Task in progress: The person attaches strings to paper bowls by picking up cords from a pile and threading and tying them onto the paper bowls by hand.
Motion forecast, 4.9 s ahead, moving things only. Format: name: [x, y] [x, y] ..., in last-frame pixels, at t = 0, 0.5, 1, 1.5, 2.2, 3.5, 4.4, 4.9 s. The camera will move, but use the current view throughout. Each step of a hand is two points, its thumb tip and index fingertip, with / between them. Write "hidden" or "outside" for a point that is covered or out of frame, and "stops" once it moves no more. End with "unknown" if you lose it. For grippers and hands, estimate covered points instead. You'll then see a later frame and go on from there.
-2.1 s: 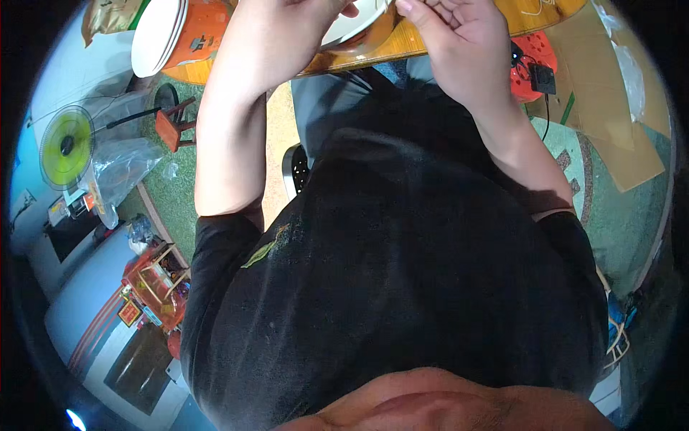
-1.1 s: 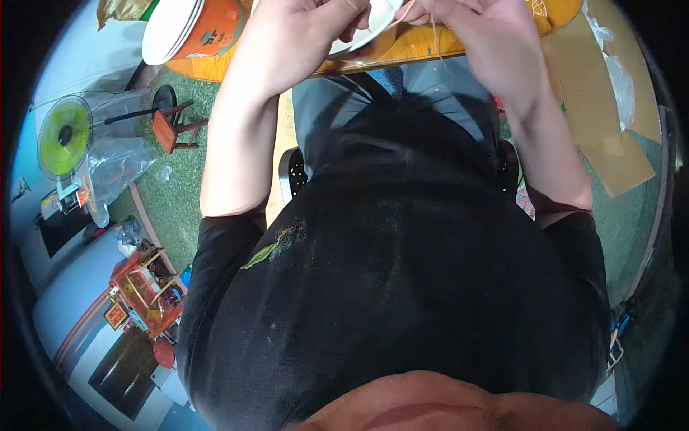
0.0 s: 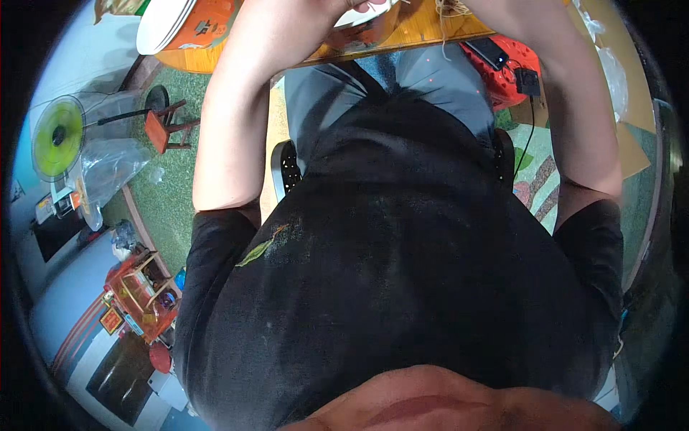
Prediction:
orange paper bowl with white inside: [358, 15] [363, 16] [369, 20] [373, 16] [372, 17] [379, 18] stops
left hand: outside [388, 0]/outside outside outside outside outside outside outside
right hand: outside outside outside outside outside outside/[412, 2] outside outside

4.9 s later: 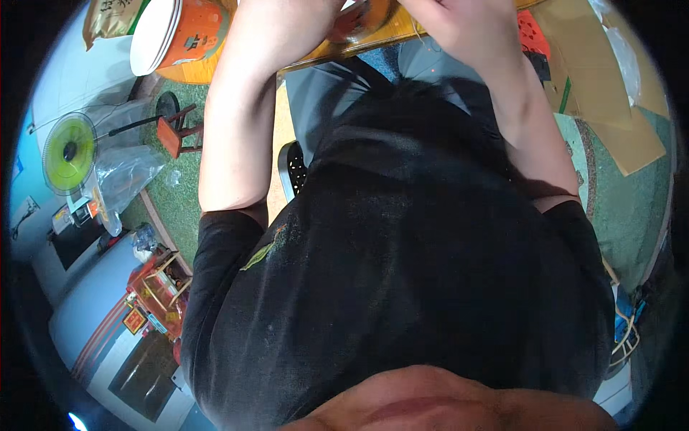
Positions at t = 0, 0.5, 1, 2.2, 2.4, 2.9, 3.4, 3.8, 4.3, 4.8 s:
orange paper bowl with white inside: [355, 15] [351, 10] [349, 9] [322, 9] [328, 9] [337, 6] [337, 7] [329, 10] [330, 5] [318, 8]
left hand: outside outside outside [381, 5]/outside [382, 1]/outside outside outside outside [330, 10]/[329, 1] [313, 7]/[302, 4]
right hand: outside outside outside outside outside outside outside [414, 6]/[418, 7] outside [382, 8]/[386, 6]

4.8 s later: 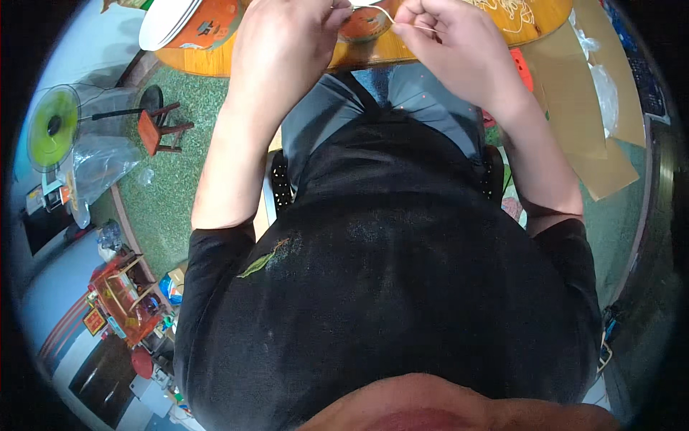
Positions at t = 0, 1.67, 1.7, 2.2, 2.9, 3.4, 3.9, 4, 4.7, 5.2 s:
orange paper bowl with white inside: [355, 16] [357, 8] [355, 9] [356, 22] [345, 34] [354, 23] [356, 21] [351, 24] [355, 34] [355, 40]
beige cord: [388, 15] [365, 9] [366, 8] hidden hidden hidden hidden hidden hidden hidden
beige cord: hidden hidden hidden hidden [392, 13] hidden hidden hidden [425, 10] [448, 24]
left hand: [351, 14]/[343, 8] outside/[377, 1] outside/[378, 0] outside outside outside outside outside [407, 3]/outside [419, 14]/[416, 5]
right hand: [407, 30]/[411, 28] outside outside [394, 4]/[402, 2] [404, 21]/[418, 9] outside outside outside outside [432, 12]/[430, 3]

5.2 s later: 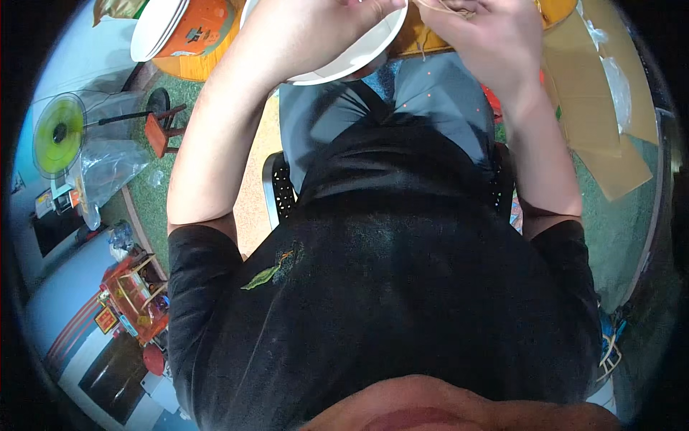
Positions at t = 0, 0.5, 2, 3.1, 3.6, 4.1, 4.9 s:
orange paper bowl with white inside: [339, 34] [340, 30] [309, 0] [313, 2] outside [270, 16] [280, 23]
beige cord: [444, 10] [434, 2] hidden outside outside [494, 73] [363, 11]
left hand: [408, 1]/outside outside unknown

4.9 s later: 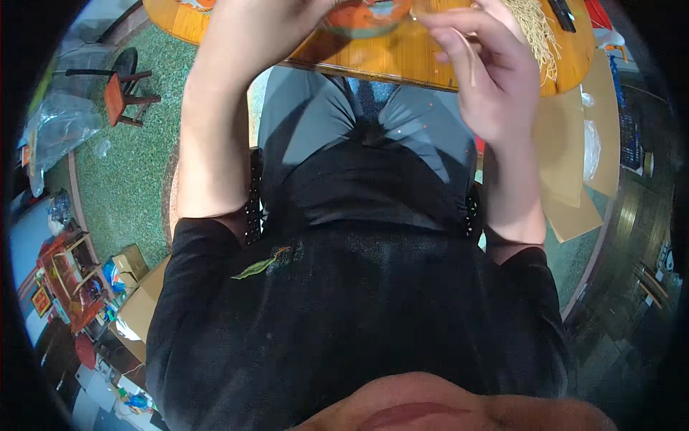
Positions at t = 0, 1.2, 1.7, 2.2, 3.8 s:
orange paper bowl with white inside: [361, 13] [361, 20] [376, 10] [393, 12] outside
beige cord: [469, 54] [442, 28] [458, 26] [451, 31] hidden
left hand: outside [375, 14]/outside [362, 14]/outside [450, 43]/outside [379, 23]/outside
right hand: [445, 23]/[436, 19] [426, 5]/[429, 7] outside [449, 13]/[445, 3] unknown

